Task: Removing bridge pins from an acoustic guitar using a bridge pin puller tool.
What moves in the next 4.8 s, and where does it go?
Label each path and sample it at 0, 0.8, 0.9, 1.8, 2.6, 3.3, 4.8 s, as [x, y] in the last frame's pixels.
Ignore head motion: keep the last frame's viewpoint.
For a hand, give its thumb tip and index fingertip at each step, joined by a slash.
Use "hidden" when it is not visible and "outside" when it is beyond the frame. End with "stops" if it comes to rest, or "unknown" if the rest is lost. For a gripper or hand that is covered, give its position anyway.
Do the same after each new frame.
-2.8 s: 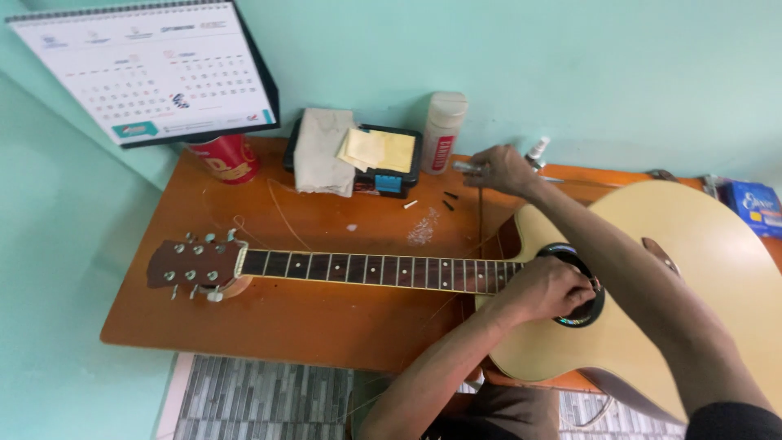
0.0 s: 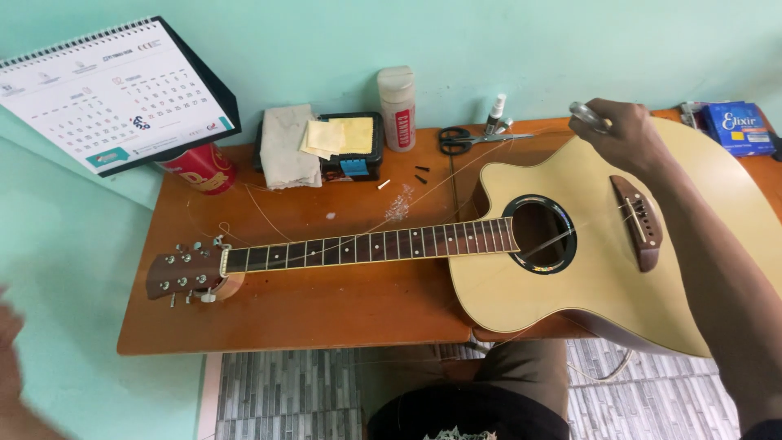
clear-handled pin puller tool: [589, 117] [578, 107] [608, 108] [740, 197] [686, 192] [663, 193] [625, 200]
loose bronze guitar string: [397, 210] [332, 202] [338, 198] stops
left hand: [17, 308]/outside [206, 209]/[163, 230] [203, 196]/[169, 214] [629, 213]/[622, 217] [615, 216]/[618, 226] stops
right hand: [575, 123]/[589, 134] [566, 119]/[575, 107] [591, 119]/[600, 116] [709, 195]/[716, 191] [655, 194]/[681, 191] [662, 198]/[662, 207] [623, 204]/[629, 197]

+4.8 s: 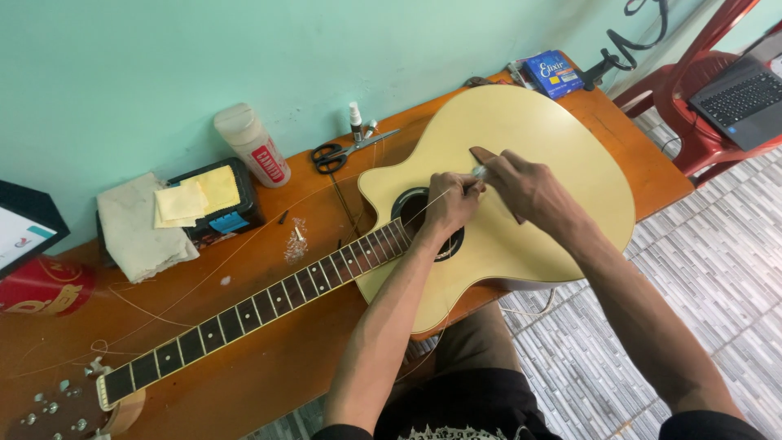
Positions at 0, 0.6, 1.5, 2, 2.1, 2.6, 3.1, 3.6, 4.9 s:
clear-handled pin puller tool: [480, 174] [458, 189] [506, 158] [514, 161] [513, 162] [504, 156] [523, 147] [527, 139] [528, 129]
loose bronze guitar string: [428, 205] [433, 204] [440, 203] [443, 203] [445, 197] [448, 195] [436, 199] [442, 196] [445, 197]
left hand: [482, 184]/[487, 190] [463, 195]/[458, 212] [461, 210]/[459, 203] [490, 178]/[483, 182] [487, 176]/[478, 194] [481, 174]/[485, 188] [463, 175]/[473, 187] [483, 177]/[496, 182] [491, 170]/[495, 173]
right hand: [480, 177]/[482, 170] [476, 191]/[475, 190] [509, 167]/[508, 154] [509, 180]/[516, 169] [511, 181]/[516, 167] [508, 175]/[513, 166] [520, 164]/[519, 163] [518, 162]/[518, 160] [518, 152]/[524, 154]

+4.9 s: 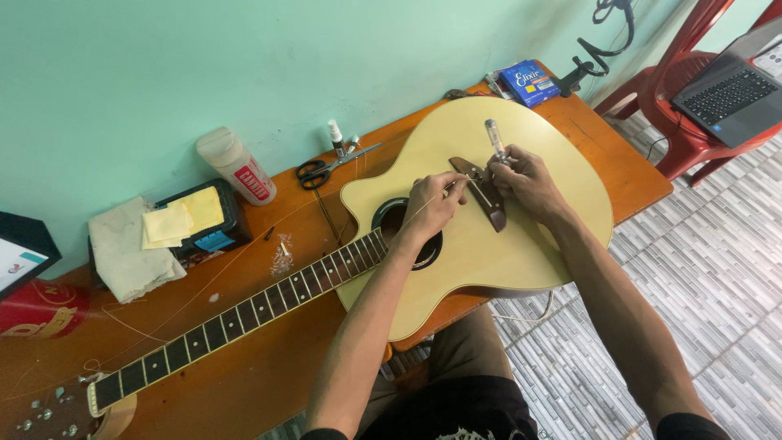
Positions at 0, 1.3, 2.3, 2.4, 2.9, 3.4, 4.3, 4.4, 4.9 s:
clear-handled pin puller tool: [496, 141] [492, 163] [486, 173] [488, 171] [487, 175] [476, 182] [462, 149] [451, 144] [337, 137]
black bridge pin: [480, 177] [481, 177] hidden hidden hidden hidden [460, 185] [448, 183] [345, 182]
loose bronze guitar string: [422, 209] [427, 199] [431, 208] [430, 209] [432, 207] [416, 202] [379, 230] [380, 248] [308, 282]
left hand: [464, 181]/[469, 183] [470, 171]/[477, 169] [468, 186]/[474, 194] [466, 188]/[471, 197] [470, 184]/[476, 191] [471, 187]/[475, 196] [410, 220]/[415, 219] [405, 236]/[410, 234] [307, 283]/[315, 270]
right hand: [488, 163]/[495, 164] [485, 185]/[493, 182] [486, 190]/[491, 184] [489, 189]/[493, 184] [488, 190]/[490, 183] [483, 193]/[481, 180] [468, 181]/[451, 164] [459, 177]/[446, 165] [340, 160]/[341, 169]

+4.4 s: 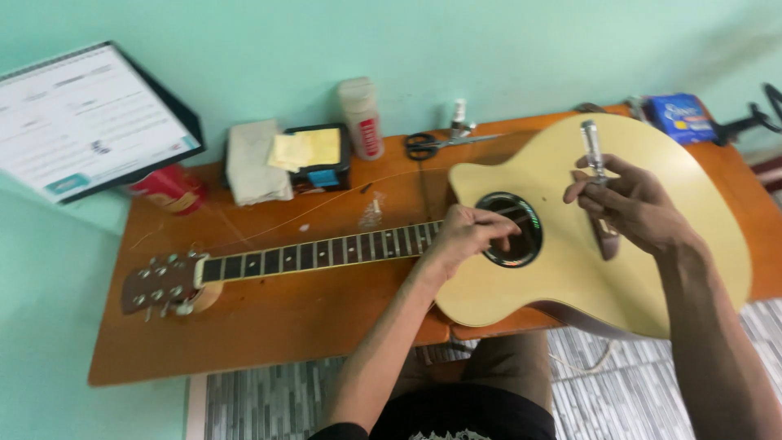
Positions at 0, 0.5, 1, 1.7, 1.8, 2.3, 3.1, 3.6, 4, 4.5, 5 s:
clear-handled pin puller tool: [594, 153] [476, 113] [399, 157] [392, 156] [396, 154] [472, 117] [478, 139] [521, 85] [663, 141] [691, 186] [673, 180]
black bridge pin: [572, 192] [459, 161] [388, 190] [377, 217] stops
loose bronze guitar string: [483, 232] [411, 239] [336, 225] [348, 225] [349, 225] [319, 224] [335, 202] [338, 230] hidden hidden hidden
thin silver guitar string: hidden hidden hidden hidden hidden hidden hidden hidden [567, 215] [579, 197] [584, 199]
left hand: [514, 229]/[519, 228] [411, 239]/[422, 230] [349, 218]/[355, 212] [381, 193]/[385, 191] [381, 197]/[385, 195] [131, 324]/[144, 317] [224, 227]/[224, 227] [237, 219]/[232, 213] [542, 229]/[542, 212] [573, 216]/[576, 213] [578, 207]/[584, 206]
right hand: [588, 189]/[579, 173] [471, 137]/[467, 145] [394, 172]/[393, 179] [390, 187]/[399, 185] [403, 183]/[403, 177] [479, 140]/[485, 148] [491, 150]/[508, 145] [529, 91]/[532, 97] [655, 153]/[654, 147] [666, 186]/[681, 181] [644, 177]/[668, 172]

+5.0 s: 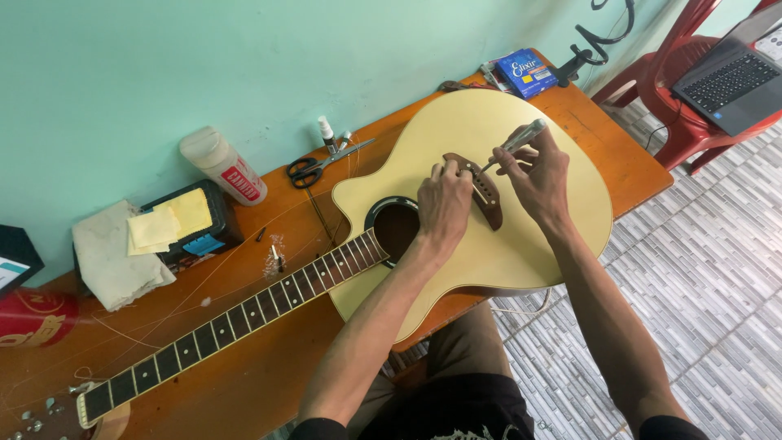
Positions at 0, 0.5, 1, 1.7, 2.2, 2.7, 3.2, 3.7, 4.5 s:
clear-handled pin puller tool: [517, 142] [507, 147] [494, 151] [467, 157] [472, 146] [439, 201] [433, 213] [503, 145] [486, 168]
thin silver guitar string: [459, 178] [455, 183] [454, 191] [450, 192] [446, 190] [428, 195] [421, 207] stops
left hand: [458, 187]/[463, 183] [454, 197]/[457, 197] [453, 191]/[453, 194] [450, 189]/[452, 193] [444, 190]/[449, 192] [440, 194]/[444, 193] [425, 208]/[430, 201] stops
right hand: [493, 147]/[511, 136] [483, 157]/[498, 145] [477, 164]/[488, 152] [460, 170]/[466, 162] [462, 164]/[470, 155] [454, 190]/[440, 187] [451, 203]/[444, 203] [492, 162]/[493, 153] [478, 184]/[483, 175]

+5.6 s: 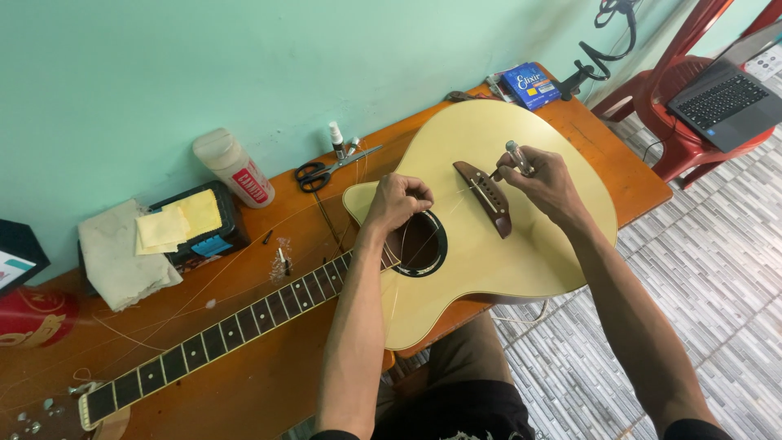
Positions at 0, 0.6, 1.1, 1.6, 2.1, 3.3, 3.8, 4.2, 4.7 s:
clear-handled pin puller tool: [518, 158] [491, 156] [475, 145] [486, 144] [476, 146] [495, 150] [500, 144] [483, 157] [436, 183]
black bridge pin: [480, 178] [479, 178] [465, 164] [472, 159] [466, 160] [484, 167] [486, 163] [470, 177] [433, 210]
thin silver guitar string: [433, 203] [446, 194] [450, 189] [444, 183] [458, 182] [476, 191] [469, 182] [436, 198] [410, 213]
left hand: [432, 207]/[435, 200] [451, 196]/[451, 189] [457, 192]/[456, 185] [455, 183]/[455, 180] [475, 174]/[477, 178] [480, 188]/[481, 188] [468, 183]/[476, 185] [439, 199]/[444, 196] [414, 212]/[420, 217]
right hand: [494, 171]/[497, 165] [484, 169]/[485, 170] [468, 163]/[470, 155] [479, 160]/[476, 154] [474, 159]/[471, 152] [488, 156]/[486, 166] [493, 155]/[490, 160] [470, 179]/[476, 181] [436, 204]/[442, 209]

